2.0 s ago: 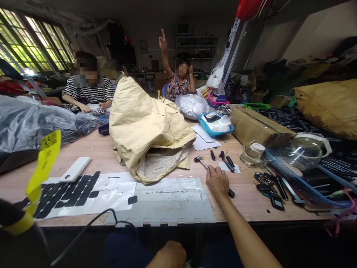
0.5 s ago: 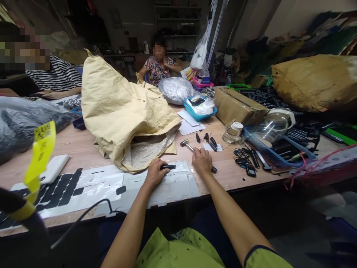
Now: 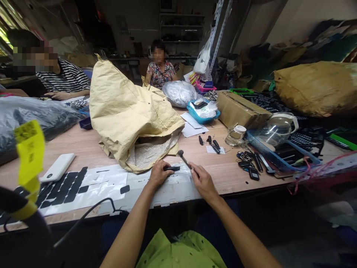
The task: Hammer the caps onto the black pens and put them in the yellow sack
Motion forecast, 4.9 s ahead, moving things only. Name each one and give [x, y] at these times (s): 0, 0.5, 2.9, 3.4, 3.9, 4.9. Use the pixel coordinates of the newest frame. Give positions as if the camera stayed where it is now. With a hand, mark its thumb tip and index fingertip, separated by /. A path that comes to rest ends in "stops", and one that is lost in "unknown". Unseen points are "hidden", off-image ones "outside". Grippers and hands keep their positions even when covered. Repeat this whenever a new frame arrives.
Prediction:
small metal hammer with black grip: [191, 167] [186, 176] [198, 160] stops
left hand: [172, 172]/[171, 168] [173, 172]/[172, 169] [180, 224]/[179, 217] unknown
right hand: [193, 169]/[186, 161] [189, 179]/[181, 171] [196, 159]/[193, 153] stops

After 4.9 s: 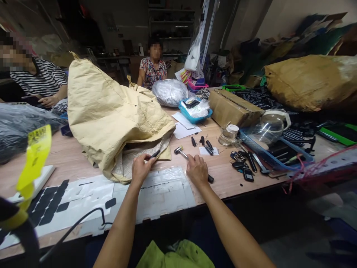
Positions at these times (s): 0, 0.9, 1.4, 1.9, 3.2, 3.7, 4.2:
small metal hammer with black grip: [193, 164] [181, 176] [178, 183] [194, 161] [195, 157] stops
black pen: [153, 156] [164, 173] [165, 173] [162, 169] hidden hidden hidden
left hand: [153, 158]/[152, 158] [162, 176]/[163, 173] [162, 177]/[163, 174] [159, 172]/[160, 172] unknown
right hand: [190, 162]/[187, 156] [184, 179]/[176, 170] [182, 186]/[173, 178] [190, 159]/[187, 154] [192, 155]/[191, 150] stops

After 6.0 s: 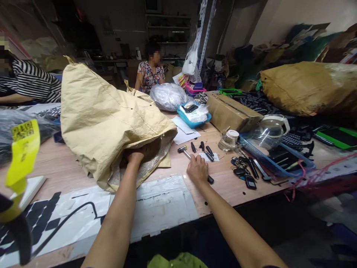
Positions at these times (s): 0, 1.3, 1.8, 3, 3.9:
small metal hammer with black grip: [195, 163] [194, 161] [194, 162] [180, 193] [184, 183]
right hand: [191, 162]/[190, 156] [190, 160]/[189, 156] [191, 160]/[190, 156] [184, 196]/[174, 186] [188, 186]/[179, 177]

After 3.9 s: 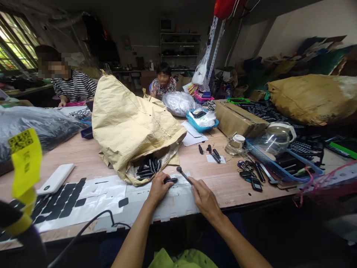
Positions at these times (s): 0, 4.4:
small metal hammer with black grip: [191, 182] [201, 166]
left hand: [170, 183]/[171, 181] [192, 258]/[190, 258]
right hand: [194, 185]/[186, 176] [197, 164]/[195, 158]

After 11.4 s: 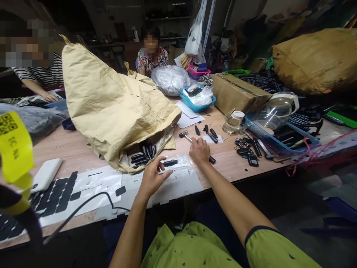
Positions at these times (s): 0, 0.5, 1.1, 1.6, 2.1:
small metal hammer with black grip: [196, 147] [194, 145] [185, 171] [191, 155] [200, 152]
left hand: [170, 174]/[167, 164] [168, 165]/[169, 163] [169, 165]/[170, 163] [168, 165]/[169, 164] [170, 169]/[171, 168]
right hand: [192, 145]/[191, 140] [194, 148]/[190, 142] [187, 173]/[179, 165] [194, 158]/[188, 151] [196, 149]/[193, 144]

